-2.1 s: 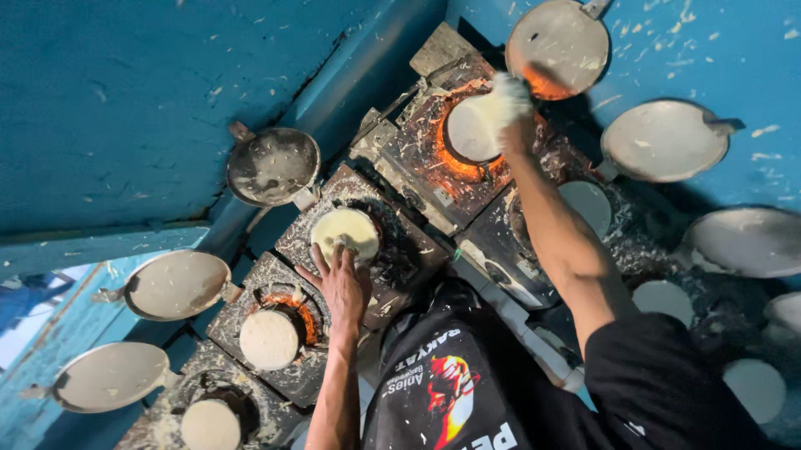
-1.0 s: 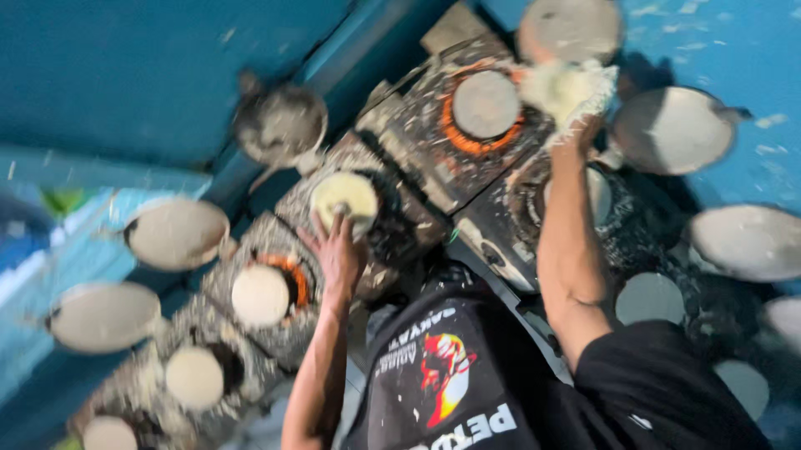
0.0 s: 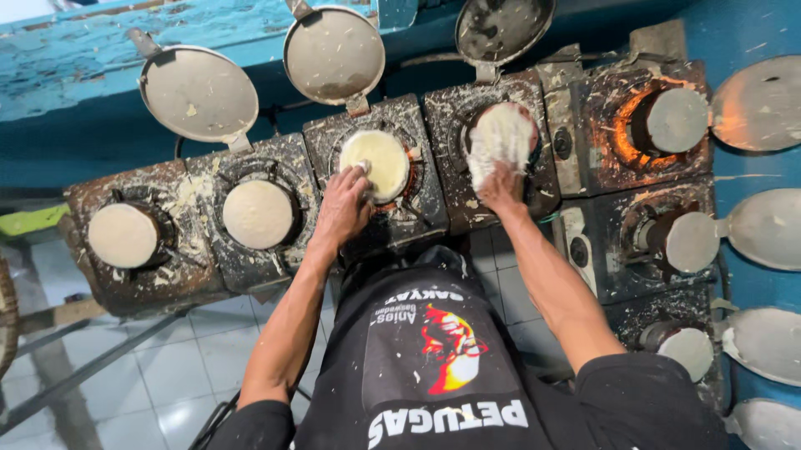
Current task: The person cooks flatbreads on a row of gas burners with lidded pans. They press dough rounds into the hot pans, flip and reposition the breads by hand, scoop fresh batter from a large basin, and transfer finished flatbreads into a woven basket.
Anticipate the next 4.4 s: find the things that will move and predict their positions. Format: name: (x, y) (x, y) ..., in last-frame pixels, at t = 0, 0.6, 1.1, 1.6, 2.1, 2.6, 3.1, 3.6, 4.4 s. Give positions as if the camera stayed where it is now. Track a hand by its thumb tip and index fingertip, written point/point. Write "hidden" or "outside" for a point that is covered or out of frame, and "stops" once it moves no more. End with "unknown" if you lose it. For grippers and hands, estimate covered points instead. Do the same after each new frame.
lump of sticky white dough: (501, 140) (492, 146) (523, 116) (506, 121) (568, 120) (540, 147) (370, 150) (381, 144) (406, 149)
stack of thin pale flatbreads: (374, 164) (376, 161) (373, 165) (372, 165) (369, 167) (356, 138) (257, 208) (263, 208) (265, 208)
left hand: (371, 204)/(372, 180) (384, 191)/(370, 167) (391, 202)/(380, 173) (386, 209)/(375, 174) (384, 213)/(375, 179) (350, 159)/(335, 145) (270, 233)/(262, 219) (293, 240)/(281, 225) (282, 250)/(276, 223)
right hand: (460, 155)/(466, 122) (469, 144)/(473, 109) (488, 119)/(502, 99) (485, 133)/(492, 113) (631, 86)/(578, 84) (559, 115)/(535, 115) (354, 163)/(350, 145) (367, 162)/(372, 130) (367, 160)/(384, 136)

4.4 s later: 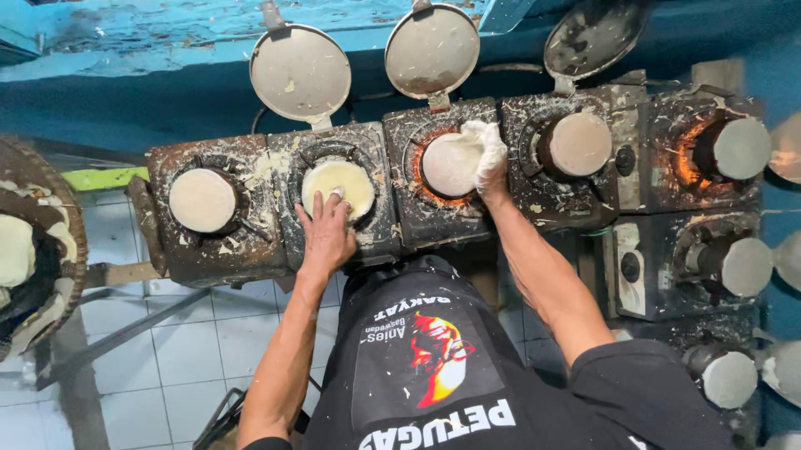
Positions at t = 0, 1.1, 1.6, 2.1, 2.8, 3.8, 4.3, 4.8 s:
lump of sticky white dough: (483, 148) (533, 146) (515, 180) (516, 182) (464, 226) (408, 245) (423, 227) (418, 253)
stack of thin pale flatbreads: (338, 190) (333, 187) (331, 190) (334, 187) (349, 181) (199, 196) (196, 196) (196, 181)
left hand: (348, 232)/(346, 206) (350, 213)/(337, 198) (340, 208)/(329, 198) (326, 220)/(323, 198) (335, 181)/(339, 173) (219, 237)/(209, 216) (225, 233)/(208, 209) (194, 202)/(199, 195)
right hand: (444, 154)/(461, 133) (544, 121)/(521, 120) (530, 152)/(494, 156) (540, 160)/(505, 152) (482, 223)/(449, 201) (420, 229)/(395, 217) (438, 211)/(408, 201) (448, 230)/(414, 221)

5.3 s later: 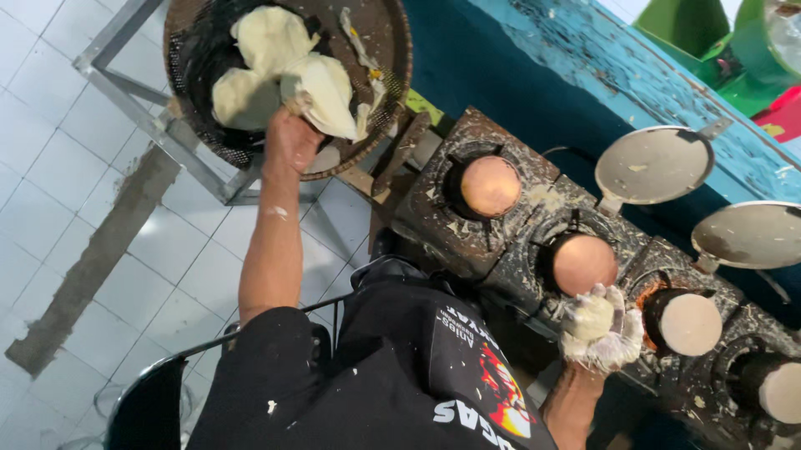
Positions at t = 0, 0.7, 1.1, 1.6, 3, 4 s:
lump of sticky white dough: (593, 321) (549, 284) (642, 350) (581, 275) (525, 190) (494, 190)
stack of thin pale flatbreads: (320, 95) (250, 107) (258, 113) stops
left hand: (302, 98)/(319, 85) (234, 114)/(203, 84) (275, 116)/(245, 99) (436, 255)/(442, 234) (430, 237)/(448, 236) (424, 205)/(449, 213)
right hand: (642, 318)/(615, 298) (584, 267)/(559, 251) (666, 339)/(644, 317) (557, 271)/(575, 256) (523, 180)/(512, 167) (478, 190)/(485, 168)

